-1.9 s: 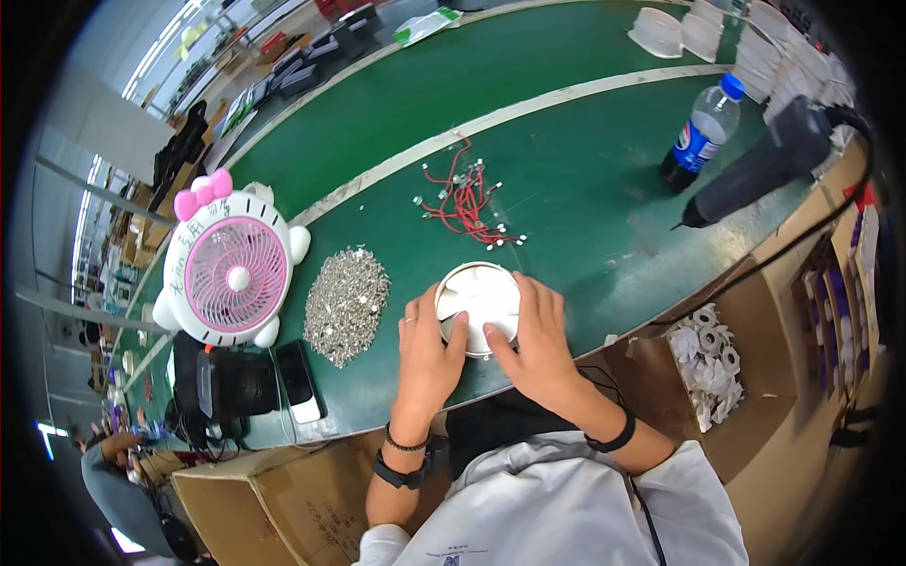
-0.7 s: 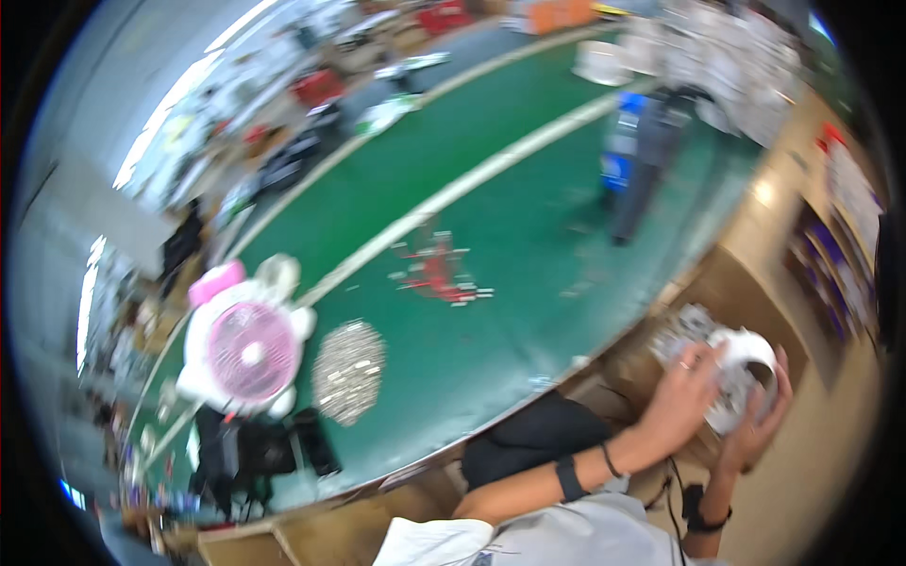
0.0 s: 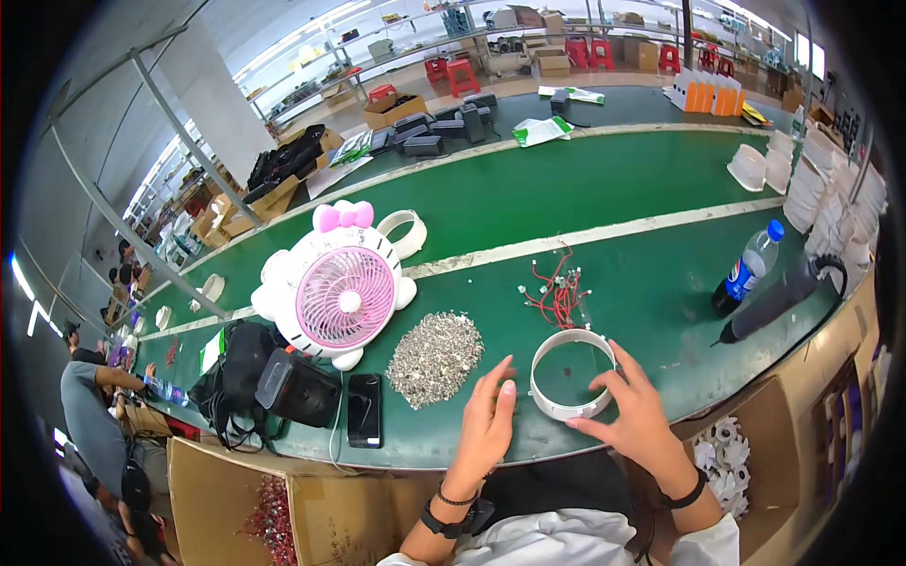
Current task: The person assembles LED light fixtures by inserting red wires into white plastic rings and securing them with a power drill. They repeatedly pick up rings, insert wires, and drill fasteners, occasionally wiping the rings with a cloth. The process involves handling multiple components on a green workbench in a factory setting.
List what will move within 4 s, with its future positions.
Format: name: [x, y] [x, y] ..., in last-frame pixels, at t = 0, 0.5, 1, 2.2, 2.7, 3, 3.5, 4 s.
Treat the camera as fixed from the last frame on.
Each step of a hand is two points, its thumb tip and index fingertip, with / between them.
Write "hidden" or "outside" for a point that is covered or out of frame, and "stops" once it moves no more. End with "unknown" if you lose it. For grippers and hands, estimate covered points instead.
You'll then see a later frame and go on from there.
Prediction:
white plastic ring: [573, 375] [630, 269] [669, 266] stops
white plastic ring: [402, 233] [402, 233] [402, 233] [540, 377] [529, 376] stops
dark gray electric screwdriver: [772, 301] [772, 301] [772, 301] [696, 378] [644, 391] [649, 394] [661, 416] [664, 404]
left hand: [513, 387]/[511, 360] [519, 399]/[511, 368] [493, 246]/[480, 224] [562, 432]/[563, 417] [571, 429]/[569, 412] [571, 429]/[568, 411] [570, 431]/[572, 415] [539, 428]/[551, 411]
right hand: [577, 426]/[599, 392] [621, 302]/[643, 286] [666, 310]/[687, 277] [653, 377]/[671, 353] [575, 397]/[599, 372] [576, 400]/[599, 374] [580, 422]/[601, 389] [575, 406]/[598, 378]

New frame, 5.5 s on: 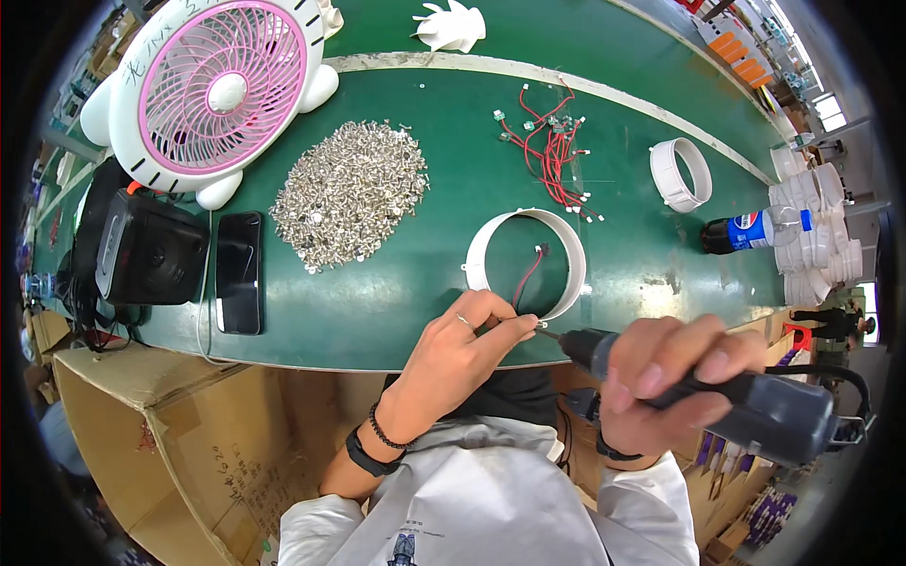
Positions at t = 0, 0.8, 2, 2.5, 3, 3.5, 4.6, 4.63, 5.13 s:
white plastic ring: [525, 265] [565, 266] [738, 182] [738, 193] [738, 193] [737, 182] outside outside outside
white plastic fan impeller: [450, 28] [450, 28] [538, 49] [580, 25] [731, 437] hidden hidden hidden hidden
dark gray electric screwdriver: [708, 393] [828, 319] stops
left hand: [516, 339]/[537, 318] [514, 334]/[530, 318] [531, 70]/[515, 26] [543, 46]/[542, 40] [649, 384]/[659, 362] [685, 185]/[696, 183] [488, 16]/[488, 8] [490, 16]/[490, 9] [500, 19]/[507, 12]
right hand: [692, 424]/[720, 363] [546, 321]/[577, 281] [697, 206]/[709, 199] [610, 290]/[655, 268] [603, 316]/[629, 301] [625, 296]/[643, 284] [625, 299]/[632, 299] stops

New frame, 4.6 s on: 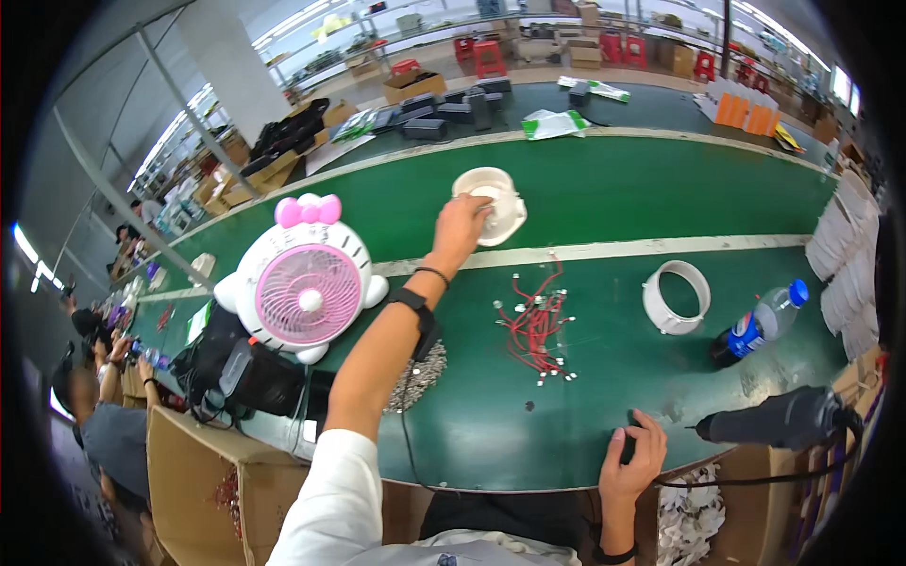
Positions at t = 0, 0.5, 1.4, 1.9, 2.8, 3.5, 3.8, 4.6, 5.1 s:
white plastic ring: [484, 197] [496, 194] [529, 190] [561, 205] stops
white plastic ring: hidden hidden [349, 219] [349, 219] [485, 230] [488, 459] [500, 428] [507, 422] [509, 423]
dark gray electric screwdriver: [774, 420] [774, 420] [774, 420] [774, 420] [774, 420] [714, 448] [594, 484] [586, 482] [594, 488]
left hand: [488, 211]/[489, 202] [496, 211]/[502, 201] [507, 218]/[536, 196] [455, 207]/[456, 182] [475, 271]/[483, 260] [470, 500]/[484, 479] [515, 475]/[519, 463] [523, 473]/[526, 458] [523, 472]/[524, 458]
right hand: [621, 434]/[628, 433] [620, 435]/[627, 434] [619, 435]/[625, 435] [623, 432]/[628, 434] [704, 440]/[766, 421] [713, 440]/[736, 388] [546, 472]/[589, 449] [520, 480]/[570, 453] [519, 490]/[552, 457]

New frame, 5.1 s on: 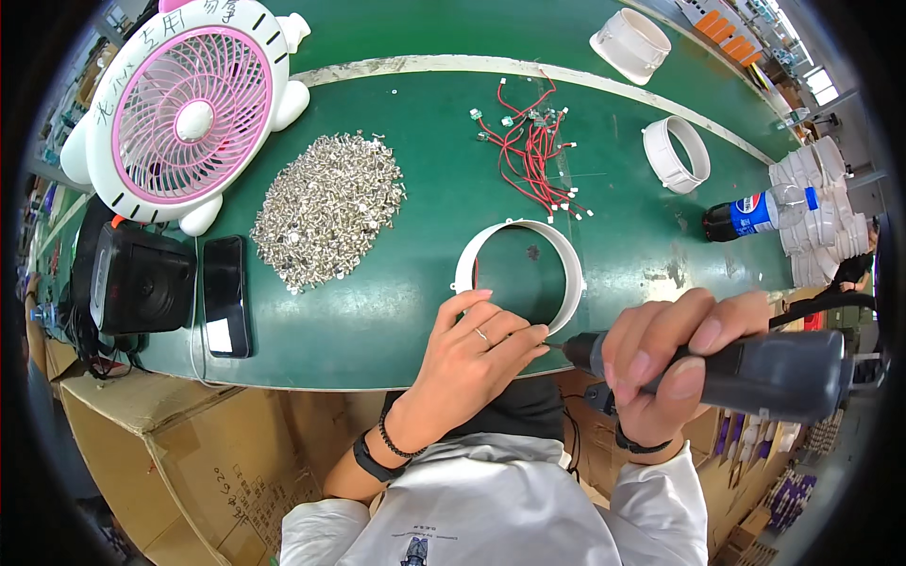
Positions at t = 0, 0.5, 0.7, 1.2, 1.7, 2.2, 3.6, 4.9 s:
white plastic ring: [520, 279] [521, 275] [523, 277] [524, 277] [528, 274] [693, 236] stops
white plastic fan impeller: [293, 31] [293, 31] [293, 31] [293, 31] [293, 31] [293, 31] [293, 31] [420, 15]
dark gray electric screwdriver: [722, 369] [733, 402] [729, 388] [709, 376] [723, 400] [766, 325] [851, 275] [851, 275]
left hand: [537, 349]/[544, 329] [538, 348]/[541, 340] [507, 340]/[518, 332] [519, 353]/[532, 329] [525, 347]/[533, 335] [358, 232]/[347, 190] [518, 265]/[517, 215] [398, 18]/[398, 13]
right hand: [679, 393]/[702, 330] [710, 438]/[750, 369] [709, 412]/[740, 346] [644, 378]/[689, 323] [707, 417]/[719, 356] [786, 304]/[790, 279] [604, 316]/[659, 267] [647, 301]/[668, 299]

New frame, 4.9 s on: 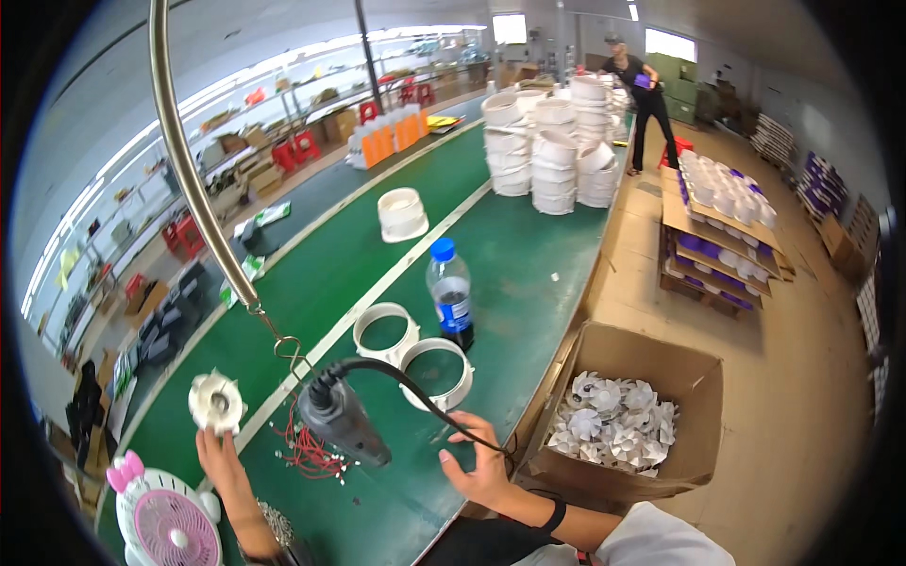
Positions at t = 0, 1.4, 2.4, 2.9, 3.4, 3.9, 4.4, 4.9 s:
white plastic ring: [435, 375] [435, 375] [435, 375] [435, 375] [435, 375] [448, 453] [197, 473] [165, 437]
left hand: [206, 427]/[205, 418] [347, 558]/[361, 561] [371, 548]/[380, 557] [373, 548]/[376, 548] [382, 545]/[382, 546] [382, 541]/[383, 540] [334, 565]/outside outside
right hand: [442, 454]/[453, 436] [434, 456]/[440, 442] [460, 446]/[462, 438] [459, 452]/[464, 434] [444, 418]/[430, 382] [476, 478]/[472, 463] [229, 478]/[220, 468] [186, 440]/[176, 433]

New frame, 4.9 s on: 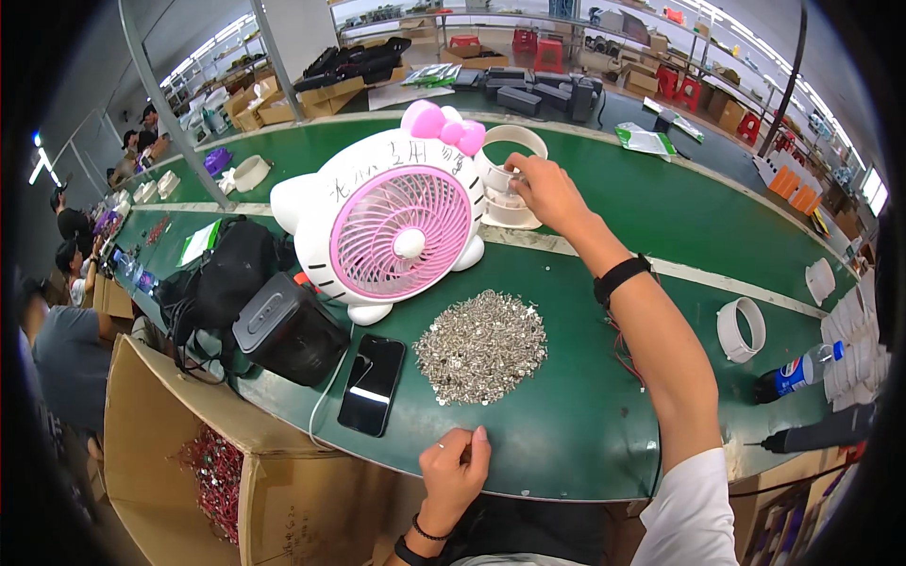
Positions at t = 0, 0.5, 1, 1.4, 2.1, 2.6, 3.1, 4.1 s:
white plastic ring: [511, 160] [525, 180] [540, 180] [552, 186] [578, 193] [616, 232] stops
left hand: [482, 428]/[476, 448] [478, 433]/[476, 449] [477, 432]/[475, 450] [480, 433]/[475, 453] [482, 432]/[474, 452] [492, 432]/[492, 429] [489, 438]/[488, 432] [380, 429]/[352, 396]
right hand: [512, 184]/[510, 169] [525, 194]/[522, 180] [529, 189]/[529, 174] [541, 191]/[542, 176] [562, 198]/[562, 184] [573, 280]/[591, 239] [633, 464]/[649, 432] [634, 451]/[649, 434]

